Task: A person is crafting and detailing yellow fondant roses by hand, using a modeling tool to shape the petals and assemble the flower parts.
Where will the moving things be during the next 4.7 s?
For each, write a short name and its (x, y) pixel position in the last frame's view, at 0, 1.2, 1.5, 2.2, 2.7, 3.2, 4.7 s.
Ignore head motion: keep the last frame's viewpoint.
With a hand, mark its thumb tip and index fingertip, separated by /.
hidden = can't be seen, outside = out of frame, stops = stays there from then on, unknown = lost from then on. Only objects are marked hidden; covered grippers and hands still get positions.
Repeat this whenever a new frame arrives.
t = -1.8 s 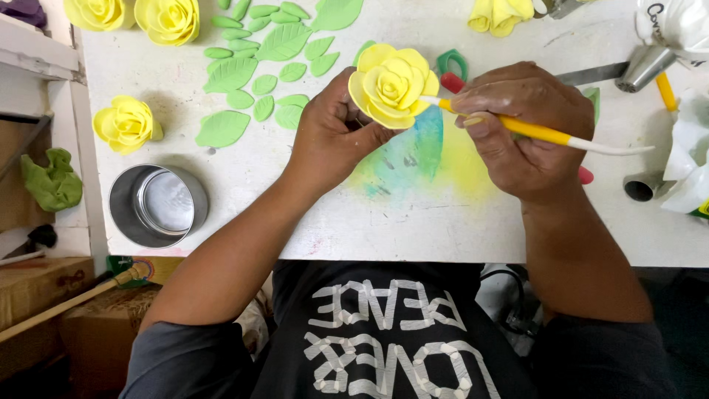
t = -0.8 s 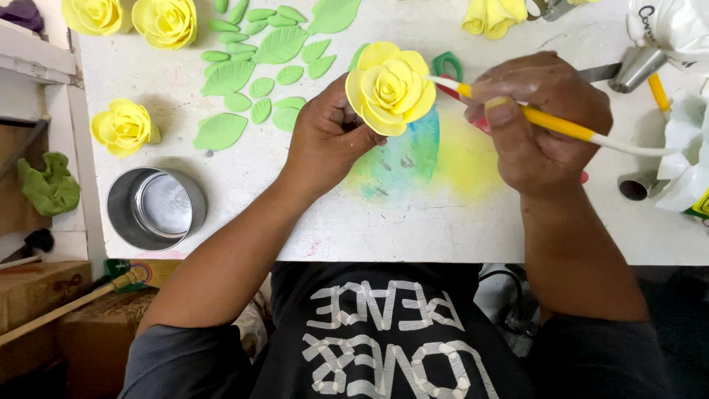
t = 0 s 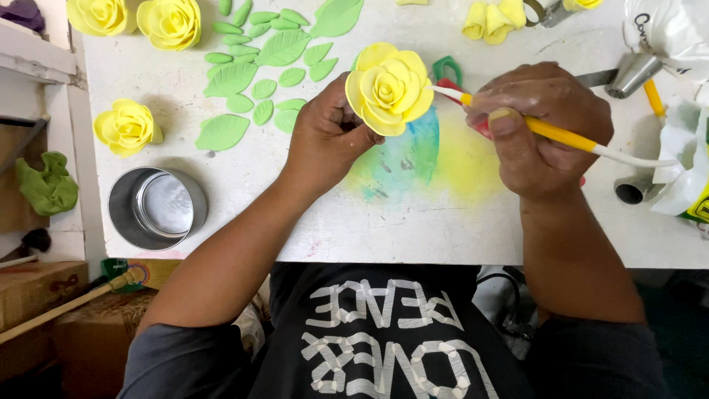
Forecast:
yellow and white modeling tool: (538, 126) (529, 126) (522, 144) (490, 173) (503, 140) (500, 149) (534, 52)
left hand: (383, 131)/(384, 102) (395, 126)/(374, 79) (394, 122)/(368, 71) (386, 123)/(373, 72) (404, 133)/(384, 76) (404, 134)/(391, 86) (406, 138)/(397, 91)
right hand: (495, 107)/(478, 102) (496, 115)/(483, 102) (484, 132)/(471, 120) (460, 170)/(461, 142) (478, 137)/(479, 119) (469, 142)/(467, 130) (495, 69)/(497, 15)

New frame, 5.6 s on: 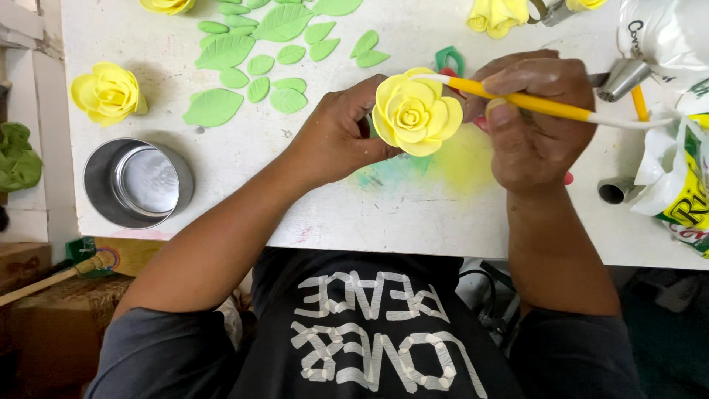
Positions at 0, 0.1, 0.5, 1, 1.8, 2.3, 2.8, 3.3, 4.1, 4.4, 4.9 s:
yellow fondant rose: (415, 112) (416, 109) (418, 115) (419, 116) (420, 118) (421, 116) (420, 115) (417, 116) (411, 104) (408, 95) (396, 82)
yellow and white modeling tool: (523, 101) (534, 98) (538, 90) (535, 94) (534, 95) (539, 98) (540, 98) (536, 95) (532, 109) (525, 115) (568, 72)
left hand: (408, 147)/(413, 105) (411, 148)/(414, 99) (410, 153)/(417, 98) (410, 154)/(418, 94) (410, 153)/(418, 97) (413, 156)/(420, 95) (413, 154)/(421, 96) (411, 152)/(418, 102) (397, 130)/(400, 79) (388, 116)/(393, 70) (385, 113)/(378, 70)
right hand: (494, 102)/(491, 85) (504, 101)/(502, 85) (513, 90)/(512, 76) (513, 95)/(510, 84) (512, 96)/(513, 86) (516, 99)/(512, 86) (517, 100)/(512, 88) (518, 91)/(518, 80) (506, 102)/(503, 90) (500, 111)/(490, 99) (546, 81)/(537, 61)

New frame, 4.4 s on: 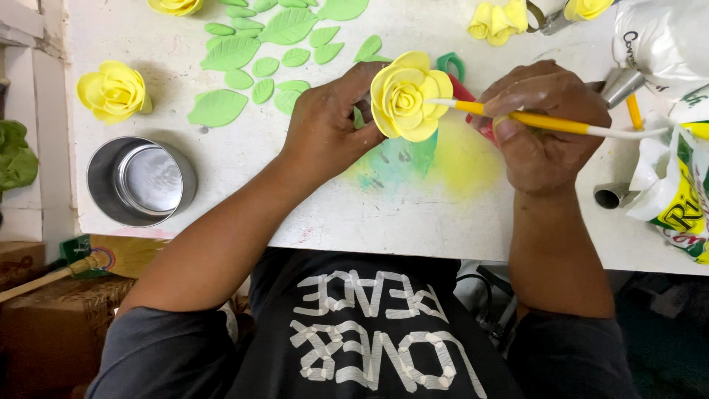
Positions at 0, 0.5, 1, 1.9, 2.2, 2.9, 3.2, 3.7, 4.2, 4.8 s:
yellow fondant rose: (410, 98) (399, 85) (395, 79) (439, 91) (434, 91) (439, 102) (440, 106) (446, 120) (445, 115) (446, 89)
yellow and white modeling tool: (525, 117) (567, 76) (503, 67) (628, 67) (602, 81) (595, 74) (603, 77) (591, 78) (581, 81) (496, 85)
left hand: (389, 117)/(396, 73) (387, 114)/(381, 72) (397, 111)/(387, 60) (434, 117)/(439, 74) (435, 117)/(438, 81) (446, 131)/(448, 84) (441, 134)/(450, 89) (445, 156)/(461, 106) (443, 155)/(456, 105) (434, 117)/(444, 64)
right hand: (501, 113)/(491, 102) (546, 85)/(537, 66) (491, 72)/(496, 39) (624, 63)/(616, 53) (597, 69)/(591, 64) (577, 66)/(577, 57) (593, 68)/(565, 70) (573, 65)/(560, 70) (556, 73)/(552, 71) (452, 94)/(465, 57)

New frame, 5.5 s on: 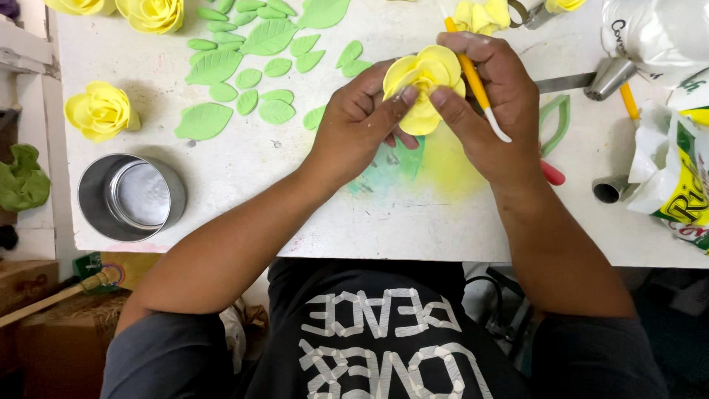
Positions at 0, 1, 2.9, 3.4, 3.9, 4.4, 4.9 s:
yellow fondant rose: (423, 89) (426, 142) hidden hidden (69, 57) stops
yellow and white modeling tool: (471, 74) (481, 112) (478, 63) (475, 66) (478, 68) (479, 69) (468, 41)
yellow fondant rose: (100, 111) (100, 111) (100, 111) (100, 111) (100, 111) (102, 112) outside
left hand: (415, 95)/(424, 72) (417, 129)/(428, 91) unknown
right hand: (432, 88)/(442, 47) (426, 139)/(456, 126) (453, 86)/(456, 47) (452, 92)/(453, 50) (453, 89)/(455, 50) (454, 93)/(456, 50) (474, 86)/(454, 56)

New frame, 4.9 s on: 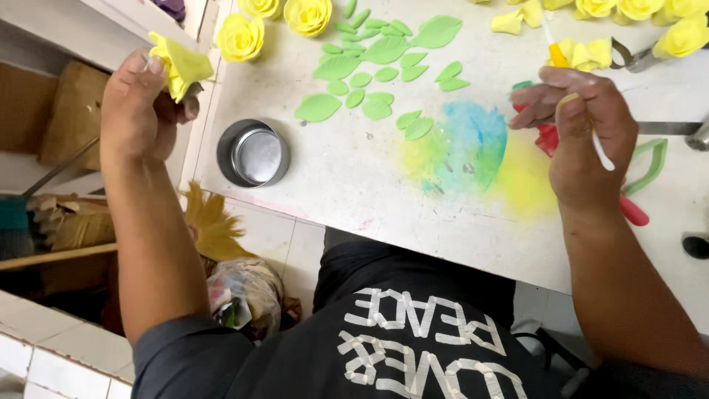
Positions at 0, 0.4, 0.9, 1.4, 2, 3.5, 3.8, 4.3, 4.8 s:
yellow and white modeling tool: (563, 67) (582, 94) (616, 102) (621, 100) (625, 100) (624, 98) (621, 97) (629, 97) (638, 92)
yellow fondant rose: (179, 64) (485, 76) (577, 85) (583, 82) (586, 84) (578, 91) (574, 90) (584, 87) (590, 83)
metal piping tip: (194, 91) (440, 77) (451, 76) (396, 112) hidden (402, 89) (414, 92) hidden hidden
small green fondant leaf: (419, 129) (419, 129) (419, 129) (419, 129) (419, 129) (420, 101) hidden hidden hidden
small green fondant leaf: (408, 120) (408, 119) (408, 119) (409, 118) (416, 91) stops
left hand: (182, 60)/(189, 66) (475, 69)/(462, 79) (455, 85)/(466, 62) (398, 129)/(401, 108) (400, 106)/(400, 92) (406, 100)/(400, 84) (419, 94)/(416, 76) (434, 67)/(449, 52) (434, 68)/(437, 49)
right hand: (562, 104)/(547, 80) (541, 119)/(552, 73) (570, 88)/(582, 54) (583, 83)/(594, 53) (585, 84)/(601, 49) (580, 87)/(605, 42) (576, 87)/(605, 42) (586, 87)/(608, 46) (596, 83)/(637, 36)

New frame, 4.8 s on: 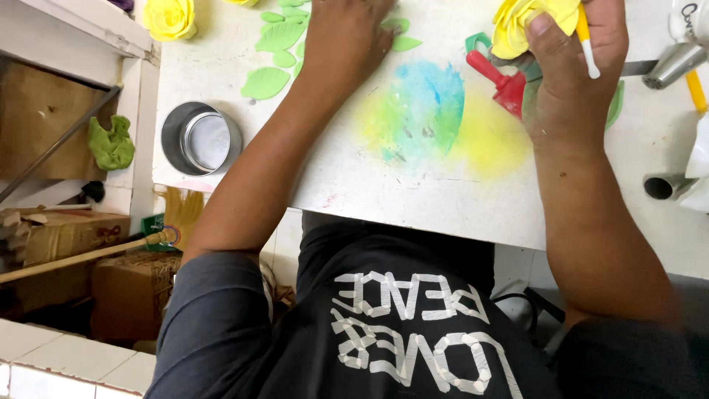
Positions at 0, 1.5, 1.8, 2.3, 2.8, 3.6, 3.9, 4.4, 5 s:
yellow and white modeling tool: (583, 27) (571, 2) (639, 17) (557, 77) (520, 85) (527, 72) (526, 75) (522, 100) (514, 87)
yellow fondant rose: (533, 22) (484, 43) (460, 51) (447, 53) (448, 53) (449, 52) (449, 50) (425, 56) (441, 48)
left hand: (383, 29)/(384, 7) (461, 20)/(474, 48) outside/(464, 41) (445, 10)/(455, 45) (445, 5)/(453, 42) (443, 6)/(452, 43) (443, 5)/(452, 40) (430, 14)/(449, 41) outside/(456, 35)
right hand: (539, 21)/outside (526, 26)/outside (653, 3)/(628, 8) (540, 68)/(529, 64) (500, 72)/(493, 68) (503, 61)/(498, 59) (504, 61)/(501, 54) (502, 91)/(490, 76) (495, 73)/(492, 63)

